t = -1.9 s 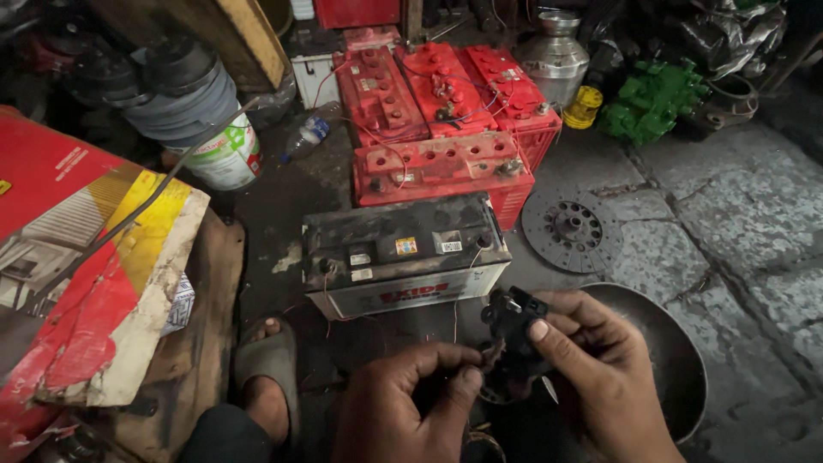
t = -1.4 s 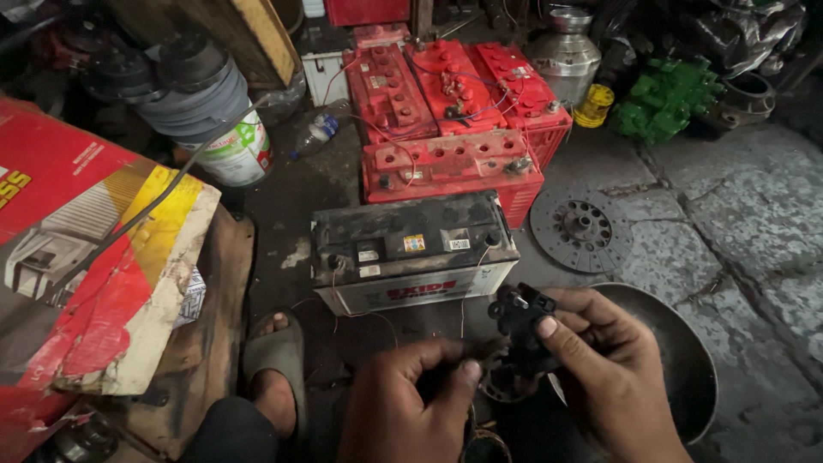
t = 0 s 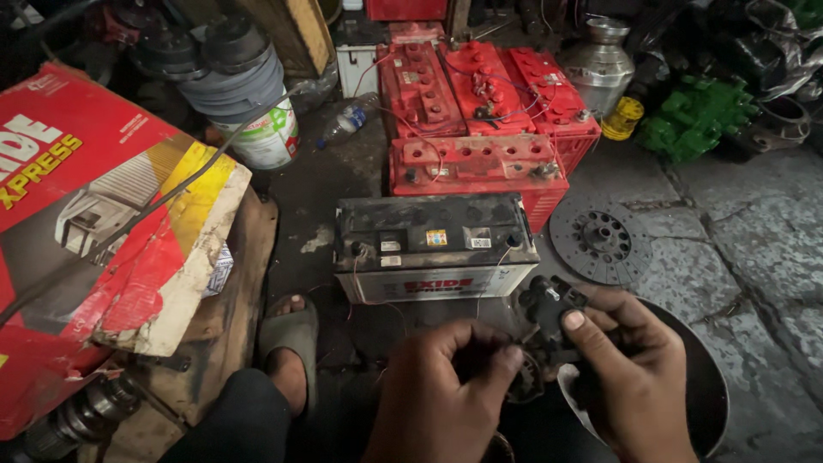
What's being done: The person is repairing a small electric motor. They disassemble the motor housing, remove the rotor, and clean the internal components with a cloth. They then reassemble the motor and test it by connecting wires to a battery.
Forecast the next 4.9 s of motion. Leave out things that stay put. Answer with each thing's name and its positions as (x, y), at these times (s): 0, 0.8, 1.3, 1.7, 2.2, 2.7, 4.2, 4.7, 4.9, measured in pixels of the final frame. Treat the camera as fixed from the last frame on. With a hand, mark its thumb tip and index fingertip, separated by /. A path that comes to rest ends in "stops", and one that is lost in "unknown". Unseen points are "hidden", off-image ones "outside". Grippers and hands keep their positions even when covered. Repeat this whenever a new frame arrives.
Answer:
black plastic brush holder / regulator: (550, 319) (503, 336) (468, 373) (457, 383) (397, 340) (388, 318) (474, 328) (489, 300) (490, 303)
thin test wire with bare copper tip: (478, 304) (478, 304) (478, 304) (478, 304) (478, 304) (478, 304) (620, 331) (544, 380) (540, 345)
long thin red wire: (379, 373) (296, 408) (244, 430) (260, 372) (262, 377) (265, 371) (248, 399) (263, 346) (271, 357)
left hand: (514, 352)/(510, 348) (448, 326)/(463, 333) (433, 367)/(440, 369) (438, 373)/(434, 374) (385, 346)/(393, 325) (357, 335)/(365, 325) (446, 360)/(441, 362) (469, 334)/(467, 318) (471, 334)/(464, 315)
right hand: (574, 320)/(569, 299) (539, 334)/(522, 339) (463, 433)/(488, 347) (462, 440)/(473, 373) (593, 330)/(586, 326) (526, 427)/(550, 433) (642, 285)/(640, 277) (556, 359)/(560, 353) (557, 346)/(563, 336)

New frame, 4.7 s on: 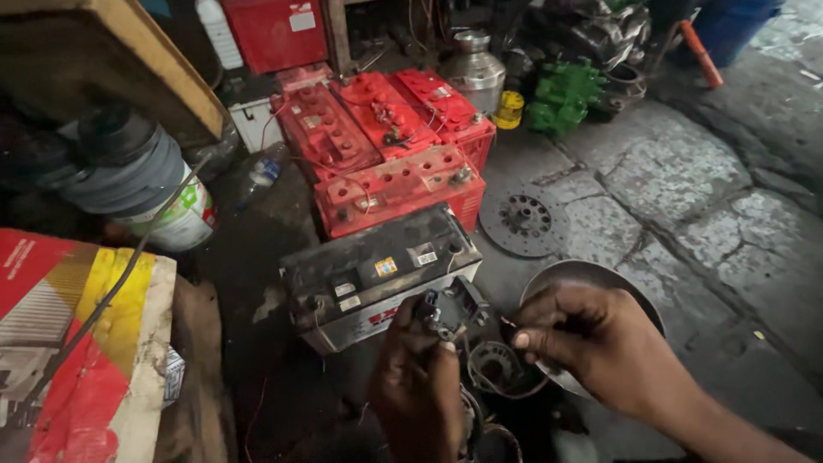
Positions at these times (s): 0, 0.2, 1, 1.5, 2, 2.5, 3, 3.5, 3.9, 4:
thin test wire with bare copper tip: (521, 367) (510, 339) (520, 362) (507, 376) (511, 363) (509, 365) (507, 367) (507, 353) (534, 353) (529, 362)
long thin red wire: (251, 437) (263, 446) (275, 446) (277, 448) (277, 449) (275, 451) (278, 448) (276, 449) (285, 445) (286, 445)
left hand: (446, 348)/(439, 334) (447, 347)/(435, 332) (457, 357)/(447, 347) (453, 355)/(445, 344) (452, 355)/(448, 348) (454, 352)/(447, 343) (452, 351)/(448, 343) (448, 353)/(433, 321) (446, 348)/(419, 303) (448, 348)/(423, 302)
right hand: (525, 343)/(526, 336) (522, 333)/(524, 323) (551, 346)/(551, 334) (532, 358)/(528, 343) (528, 364)/(521, 349) (543, 350)/(540, 331) (528, 347)/(528, 335) (528, 364)/(523, 343) (536, 356)/(536, 340) (547, 346)/(544, 329)

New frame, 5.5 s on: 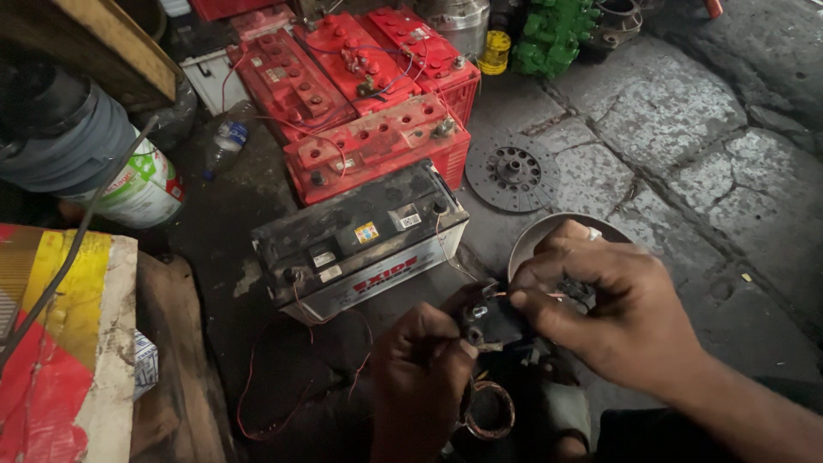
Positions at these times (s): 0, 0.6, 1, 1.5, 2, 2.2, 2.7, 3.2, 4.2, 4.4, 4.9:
black plastic brush holder / regulator: (498, 327) (498, 326) (504, 327) (502, 321) (504, 323) (506, 327) (506, 326) (506, 326) (469, 298) (468, 297) (498, 320)
left hand: (466, 344)/(454, 355) (468, 346)/(457, 355) (481, 347)/(465, 357) (477, 341)/(481, 340) (472, 348)/(478, 350) (475, 346)/(474, 349) (480, 349)/(473, 351) (480, 347)/(474, 352) (438, 332)/(429, 324) (442, 325)/(436, 333) (470, 343)/(457, 350)
right hand: (525, 307)/(521, 291) (528, 309)/(519, 295) (533, 305)/(528, 295) (529, 302)/(520, 291) (532, 301)/(525, 289) (533, 307)/(526, 295) (534, 304)/(526, 293) (542, 305)/(537, 291) (547, 317)/(542, 308) (530, 321)/(529, 302) (526, 301)/(520, 287)

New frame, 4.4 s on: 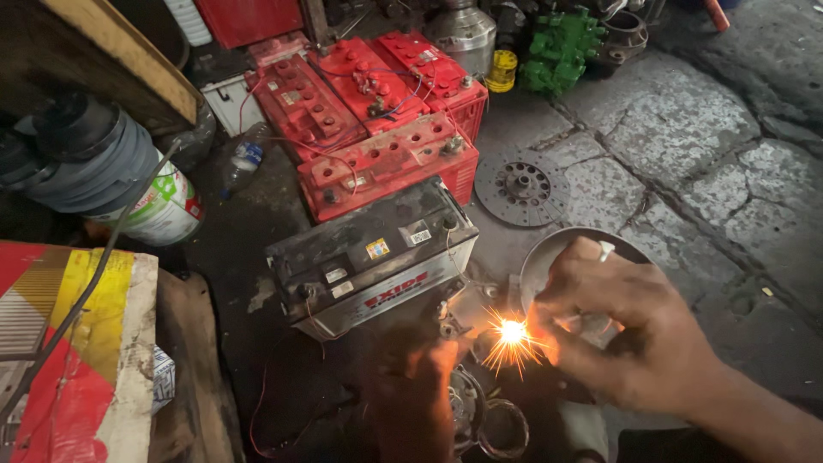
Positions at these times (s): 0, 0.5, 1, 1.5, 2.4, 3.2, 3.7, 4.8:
black plastic brush holder / regulator: (478, 313) (509, 335) (512, 338) (514, 338) (515, 338) (501, 331) (496, 325) (523, 349)
thin test wire with bare copper tip: (553, 322) (543, 307) (543, 306) (549, 310) (550, 309) (530, 334) (548, 327) (577, 338)
left hand: (453, 341)/(447, 349) (481, 359)/(469, 367) (491, 356)/(480, 371) (494, 360)/(482, 366) (491, 360)/(478, 371) (487, 359)/(477, 367) (473, 350)/(466, 360) (460, 352)/(456, 352)
right hand: (541, 337)/(539, 317) (536, 317)/(530, 303) (534, 318)/(533, 302) (541, 324)/(536, 309) (537, 321)/(539, 303) (528, 344)/(524, 317) (542, 340)/(542, 322) (551, 331)/(532, 305)

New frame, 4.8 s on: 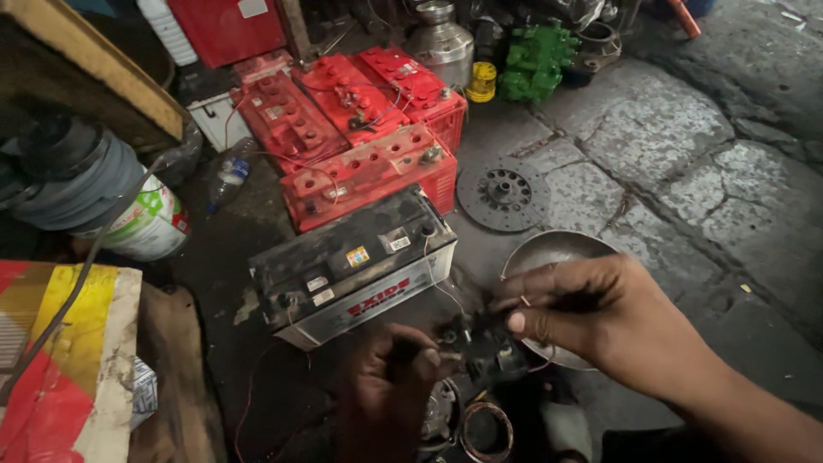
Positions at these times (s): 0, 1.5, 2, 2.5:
black plastic brush holder / regulator: (491, 347) (464, 327) stops
thin test wire with bare copper tip: (540, 334) (494, 318) stops
long thin red wire: (251, 444) (267, 453) stops
left hand: (432, 353)/(430, 354) (418, 340)/(417, 339) (419, 338)/(419, 339) (421, 346)/(416, 347)
right hand: (515, 328)/(498, 304) (501, 312)/(502, 301) (506, 319)/(504, 302) (508, 329)/(504, 307)

